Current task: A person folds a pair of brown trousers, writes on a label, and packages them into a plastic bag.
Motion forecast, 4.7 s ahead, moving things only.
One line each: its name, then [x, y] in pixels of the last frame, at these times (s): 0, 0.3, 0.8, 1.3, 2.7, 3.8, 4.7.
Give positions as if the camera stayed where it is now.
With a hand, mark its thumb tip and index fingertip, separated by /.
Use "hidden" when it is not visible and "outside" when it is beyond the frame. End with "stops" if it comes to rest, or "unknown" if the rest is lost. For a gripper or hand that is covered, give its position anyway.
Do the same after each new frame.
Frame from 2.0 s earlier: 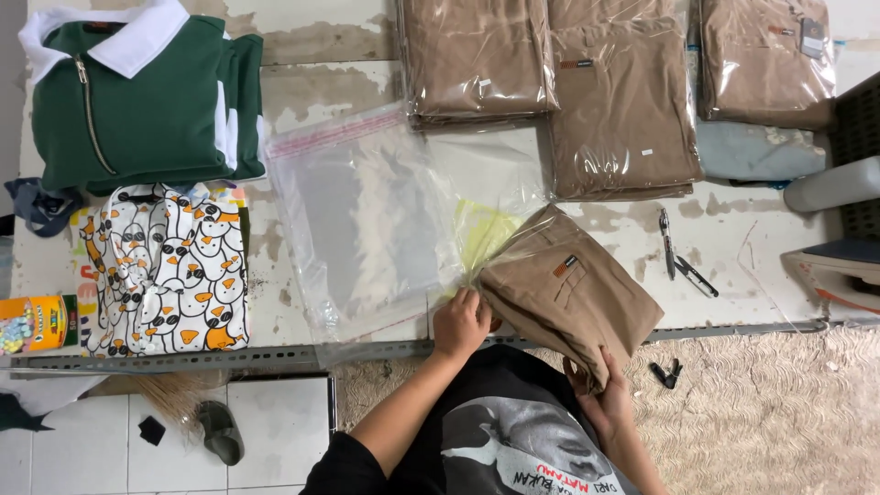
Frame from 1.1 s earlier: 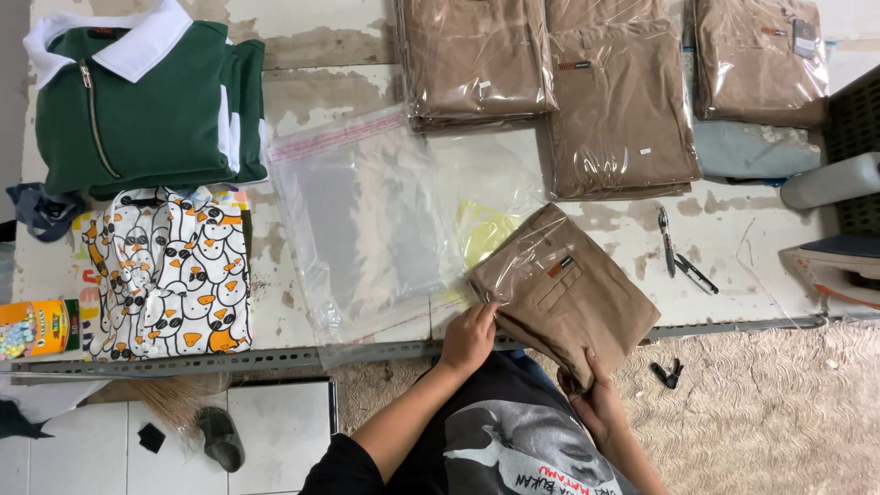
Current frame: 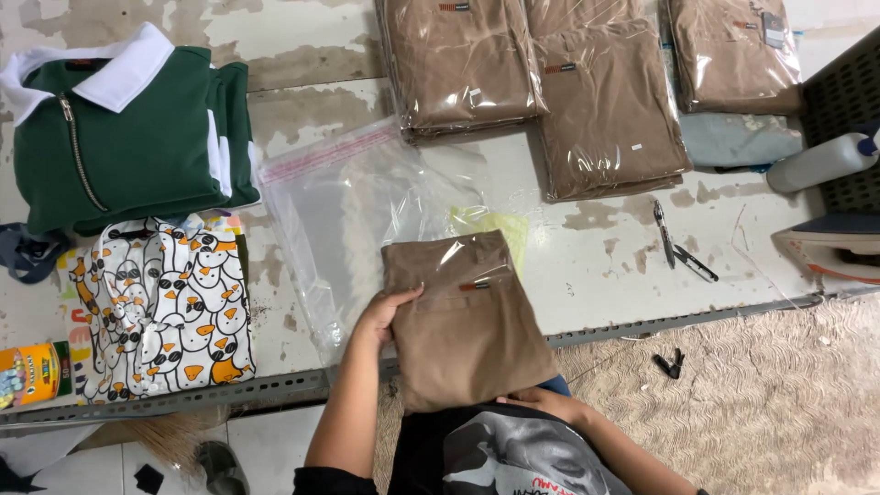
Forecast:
folded brown trousers: [465, 322] [428, 333] [422, 329] [415, 326] [432, 298] [420, 260] [498, 332]
clear plastic bag: [433, 227] [406, 243] [394, 249] [389, 259] [429, 297] [418, 264] [505, 343]
left hand: [422, 291]/[421, 283] [395, 304]/[385, 297] [374, 316]/[366, 299] [372, 341]/[368, 331] [381, 381]/[370, 352] [408, 335]/[384, 334] [392, 354]/[432, 326]
right hand: [500, 401]/[502, 418] [535, 279]/[529, 293] [467, 259]/[461, 248] [437, 307]/[454, 261] [513, 347]/[494, 325] [471, 307]/[482, 270] [553, 365]/[541, 350]

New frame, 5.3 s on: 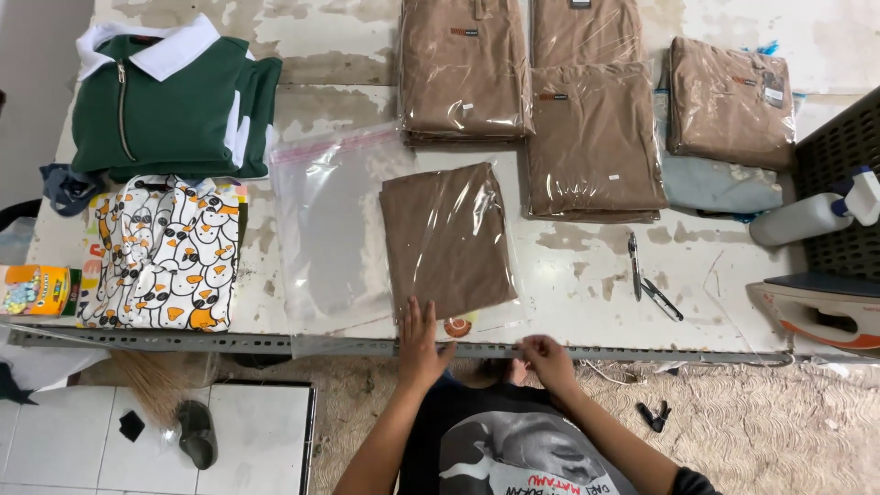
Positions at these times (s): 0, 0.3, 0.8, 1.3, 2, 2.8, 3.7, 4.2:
folded brown trousers: [447, 241] [447, 249] [448, 248] [455, 250] [471, 261] [473, 271] stops
clear plastic bag: [450, 247] [450, 256] [451, 255] [458, 256] [475, 267] stops
left hand: [454, 342]/[431, 301] [427, 338]/[407, 300] [426, 331]/[404, 304] [426, 333]/[399, 312] [452, 357]/[443, 352] [488, 395]/[484, 388] [480, 410]/[482, 390] [477, 388]/[481, 386]
right hand: [519, 347]/[524, 342] [510, 322]/[530, 274] [518, 299]/[518, 287] [549, 306]/[545, 281] [556, 318]/[564, 300] [483, 389]/[475, 387] [485, 391]/[482, 390] [484, 389]/[484, 384]

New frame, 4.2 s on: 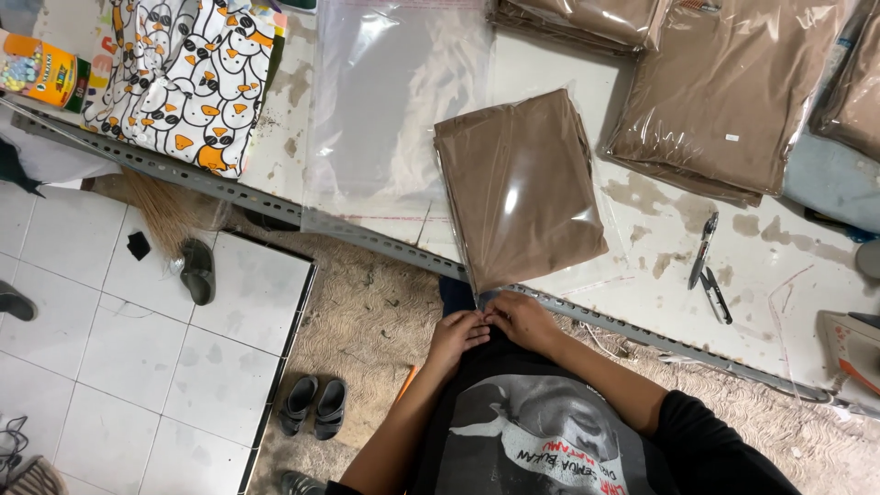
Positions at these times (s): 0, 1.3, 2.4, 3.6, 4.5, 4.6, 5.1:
folded brown trousers: [520, 190] [521, 190] [521, 191] [510, 207] stops
clear plastic bag: [523, 195] [523, 196] [523, 196] [512, 213] stops
left hand: [479, 314]/[483, 313] [486, 311]/[484, 316] [484, 315]/[484, 317] [443, 295]/[442, 296] [441, 299]/[442, 299] [442, 298]/[442, 299] [449, 301]/[437, 298]
right hand: [489, 319]/[490, 313] [490, 324]/[492, 325] [506, 323]/[508, 324] [597, 287]/[596, 291] [595, 285]/[599, 273] [594, 284]/[602, 271] [604, 279]/[612, 270]

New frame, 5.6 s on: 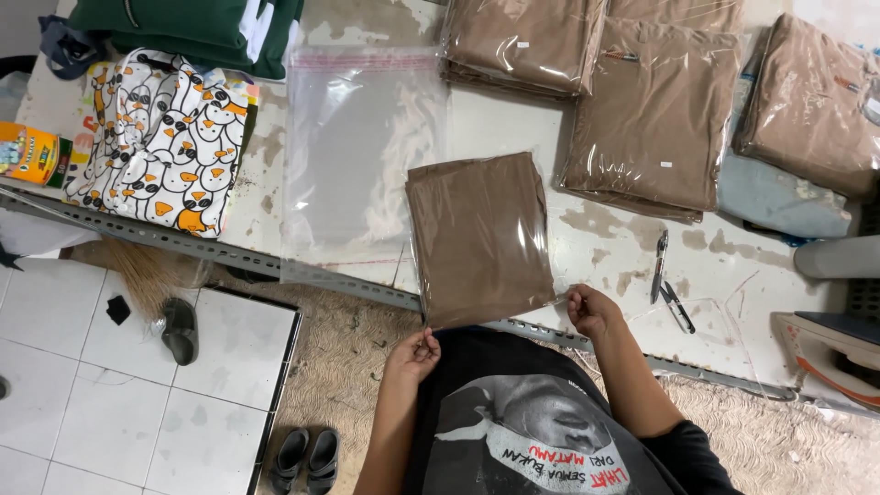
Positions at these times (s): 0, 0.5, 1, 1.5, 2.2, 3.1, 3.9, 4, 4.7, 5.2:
folded brown trousers: [480, 239] [479, 241] [479, 235] [479, 232] [479, 233] [480, 232] [485, 236] [488, 232] [537, 255] [535, 254]
clear plastic bag: [481, 242] [480, 242] [480, 237] [481, 233] [481, 234] [481, 234] [486, 236] [489, 232] [537, 255] [535, 254]
left hand: [427, 330]/[426, 332] [430, 332]/[426, 321] [437, 318]/[429, 317] [436, 314]/[431, 315] [432, 314]/[428, 317] [436, 318]/[432, 320] [449, 298]/[445, 313] [457, 300]/[454, 307] [489, 287]/[466, 242] [516, 286]/[503, 247]
right hand: [576, 285]/[571, 287] [574, 287]/[572, 285] [575, 284]/[573, 282] [609, 263]/[584, 269] [562, 277]/[569, 279] [573, 285]/[574, 286] [584, 258]/[582, 260] [581, 268]/[613, 247] [612, 258]/[662, 249] [555, 298]/[577, 258]

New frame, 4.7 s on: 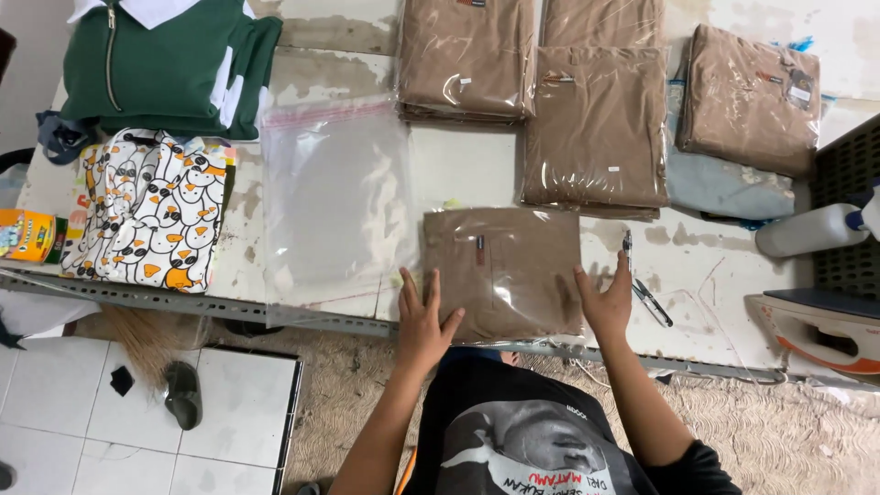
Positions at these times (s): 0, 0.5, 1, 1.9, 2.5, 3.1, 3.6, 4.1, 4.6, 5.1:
folded brown trousers: [503, 274] [506, 275] [508, 272] [508, 274] [509, 275] [512, 285] [526, 291] [589, 285] [661, 236] [805, 91]
clear plastic bag: [503, 274] [506, 275] [508, 272] [508, 274] [509, 275] [512, 285] [526, 291] [589, 285] [661, 236] [805, 91]
left hand: [461, 309]/[434, 269] [492, 307]/[475, 271] [496, 305]/[475, 270] [500, 252]/[487, 217] [484, 312]/[468, 275] [448, 300]/[439, 299] [445, 293]/[453, 283] [508, 291]/[514, 271] [578, 271]/[581, 256] [524, 292]/[523, 285]
right hand: [574, 268]/[621, 254] [533, 314]/[548, 273] [549, 303]/[552, 271] [524, 259]/[529, 224] [543, 307]/[559, 270] [575, 293]/[607, 277] [586, 313]/[595, 295] [660, 314]/[668, 296] [761, 228]/[756, 221] [874, 72]/[866, 59]

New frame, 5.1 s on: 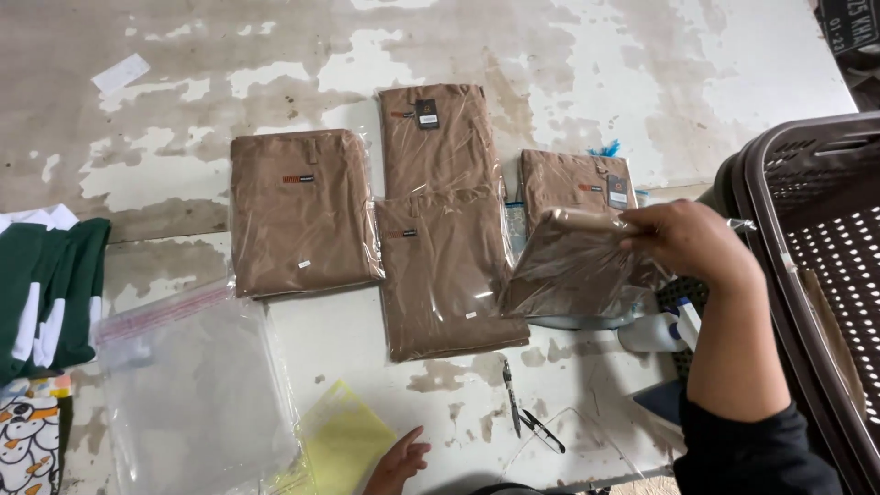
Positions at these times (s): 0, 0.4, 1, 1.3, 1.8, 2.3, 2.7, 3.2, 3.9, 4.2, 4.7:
folded brown trousers: [580, 264] [586, 253] [478, 276] [451, 284] stops
clear plastic bag: [580, 264] [586, 253] [478, 276] [451, 284] stops
black pen: [512, 396] [512, 396] [512, 396] [512, 396] [484, 431] [437, 453] [436, 431] stops
yellow label sheet: [338, 443] [338, 443] [364, 422] [375, 431] [388, 430] stops
left hand: [418, 448]/[421, 429] [393, 474]/[394, 462] [384, 478]/[375, 446] [392, 492]/[391, 461] [386, 460]/[389, 426] stops
right hand: [625, 245]/[619, 229] [602, 224]/[594, 216] [541, 258]/[573, 227] [504, 391]/[529, 363] [477, 431]/[473, 427] [417, 434]/[417, 422] [419, 415]/[419, 412] [411, 413]/[414, 419] stops

